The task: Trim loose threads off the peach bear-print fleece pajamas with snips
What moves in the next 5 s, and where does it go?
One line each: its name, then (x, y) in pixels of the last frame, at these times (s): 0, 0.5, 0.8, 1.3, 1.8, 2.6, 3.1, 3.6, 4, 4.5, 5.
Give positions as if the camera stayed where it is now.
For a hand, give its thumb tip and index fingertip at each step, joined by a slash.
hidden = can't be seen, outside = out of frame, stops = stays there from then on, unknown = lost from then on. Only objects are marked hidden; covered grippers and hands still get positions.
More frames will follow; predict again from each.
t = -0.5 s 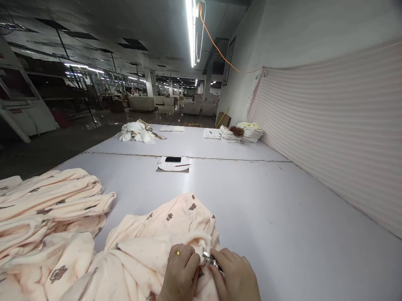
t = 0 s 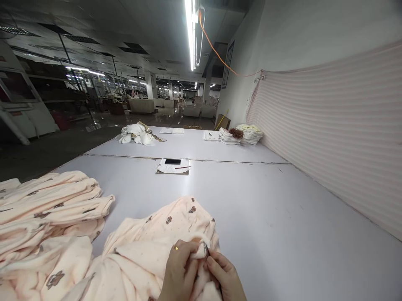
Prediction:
black thread snips: (208, 253) (218, 264) (224, 256) (208, 248) (212, 256) (217, 256) (211, 252) (206, 248) (186, 275) (187, 276) (192, 265)
peach bear-print fleece pajamas: (151, 269) (152, 271) (150, 269) (149, 271) (150, 272) (149, 270) (113, 296) outside stops
peach bear-print fleece pajamas: (173, 220) (173, 220) (173, 220) (173, 220) (173, 220) (173, 220) (173, 220) (159, 262) (154, 275) (157, 300) outside
left hand: (195, 257)/(200, 254) (194, 260)/(204, 264) (196, 247)/(199, 252) (199, 249)/(197, 261) (198, 247)/(199, 260) (201, 243)/(196, 256) outside (187, 275)/(185, 260) (169, 267)/(171, 258) (157, 289)/(168, 277) (159, 297)/(165, 298)
right hand: (208, 258)/(202, 251) (214, 262)/(209, 256) (213, 255)/(211, 245) (205, 245)/(203, 251) (211, 258)/(208, 248) (212, 252)/(209, 247) unknown

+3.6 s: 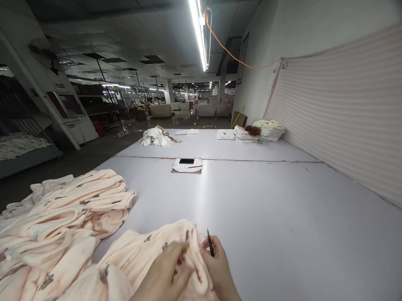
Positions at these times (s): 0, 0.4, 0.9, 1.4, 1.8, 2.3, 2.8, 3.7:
black thread snips: (210, 243) (191, 265) (190, 264) (195, 256) (183, 280) (186, 282) (192, 279) (167, 296)
peach bear-print fleece pajamas: (170, 251) (165, 261) (161, 287) (160, 293) outside outside outside outside
left hand: (188, 263)/(188, 250) (176, 255)/(179, 248) (162, 271)/(173, 262) (163, 277)/(168, 279) (161, 282)/(167, 278) (164, 285)/(168, 283) (152, 291)/(160, 286) (142, 296)/outside
right hand: (203, 245)/(203, 246) (190, 273)/(194, 266) (181, 275)/(177, 257) (188, 257)/(185, 264) (180, 282)/(178, 271) (183, 284)/(180, 274) (180, 279)/(178, 288) outside/(153, 294)

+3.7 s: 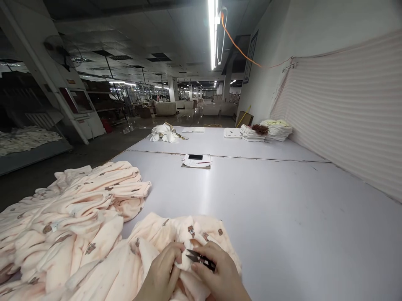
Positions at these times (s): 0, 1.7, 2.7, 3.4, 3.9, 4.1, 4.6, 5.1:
black thread snips: (201, 259) (208, 273) (238, 234) (222, 245) (220, 234) (215, 255) (218, 253) (218, 258)
peach bear-print fleece pajamas: (182, 272) (180, 256) (176, 246) (150, 250) stops
peach bear-print fleece pajamas: hidden (221, 242) (221, 242) (204, 236) (205, 247) (204, 248) (203, 252) (198, 262)
left hand: (180, 258)/(180, 268) (191, 243)/(184, 245) (171, 241)/(164, 235) (210, 251)/(213, 240) (199, 248)/(203, 246) (200, 245)/(204, 243) (202, 245)/(205, 248) (184, 253)/(188, 245)
right hand: (196, 263)/(189, 257) (206, 271)/(202, 261) (228, 237)/(229, 235) (216, 250)/(215, 246) (221, 235)/(219, 233) (214, 258)/(210, 247) (215, 253)/(210, 247) (218, 261)/(213, 259)

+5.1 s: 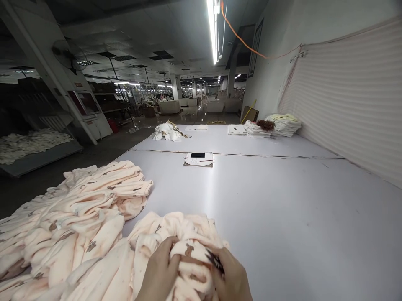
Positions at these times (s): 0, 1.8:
black thread snips: (215, 261) outside
peach bear-print fleece pajamas: (190, 268) outside
left hand: (179, 256)/(184, 248) (185, 283)/(181, 266)
right hand: (215, 265)/(209, 262) outside

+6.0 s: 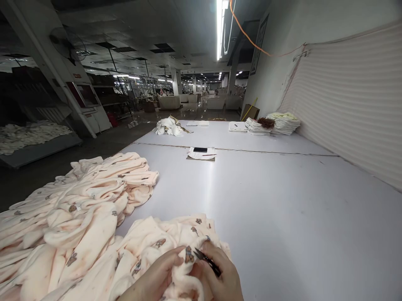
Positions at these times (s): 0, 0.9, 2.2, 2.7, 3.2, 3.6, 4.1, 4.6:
black thread snips: (207, 262) (194, 261) hidden (199, 288) (238, 251) (229, 257) (220, 269) (212, 257)
peach bear-print fleece pajamas: (182, 269) (181, 270) (174, 275) (178, 283) (183, 266) (157, 256) stops
peach bear-print fleece pajamas: hidden hidden (215, 260) (215, 260) (215, 260) (210, 265) (204, 273) (192, 268)
left hand: (185, 262)/(193, 253) (183, 267)/(178, 253) (186, 257)/(179, 248) (182, 266)/(187, 256) (175, 296)/(189, 270) (208, 279)/(203, 270) (195, 265)/(201, 255) (192, 259)/(201, 250)
right hand: (203, 259)/(199, 251) (194, 263)/(188, 255) unknown

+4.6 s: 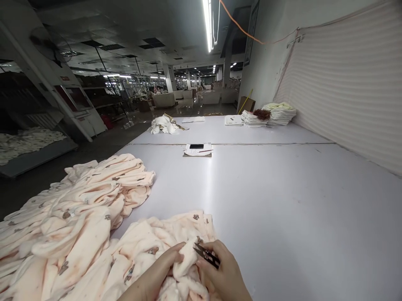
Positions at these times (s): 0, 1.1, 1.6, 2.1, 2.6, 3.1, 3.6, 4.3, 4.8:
black thread snips: (207, 255) (209, 261) (196, 257) (211, 267) (223, 256) (231, 219) (214, 226) (219, 216) (212, 221)
peach bear-print fleece pajamas: (183, 269) (186, 269) (180, 270) (183, 265) (185, 259) (185, 239) (184, 242) (195, 233) (190, 229)
left hand: (185, 259)/(195, 249) (182, 251)/(181, 252) (183, 262)/(180, 256) (191, 245)/(188, 244) (169, 252)/(175, 250) (170, 218)/(171, 228) unknown
right hand: (203, 256)/(202, 252) (203, 259)/(198, 252) (198, 259)/(194, 251) (202, 266)/(202, 271) (218, 256)/(218, 259) (219, 218)/(218, 219) (204, 228)/(203, 225) (218, 217)/(216, 220) (210, 219)/(210, 225)

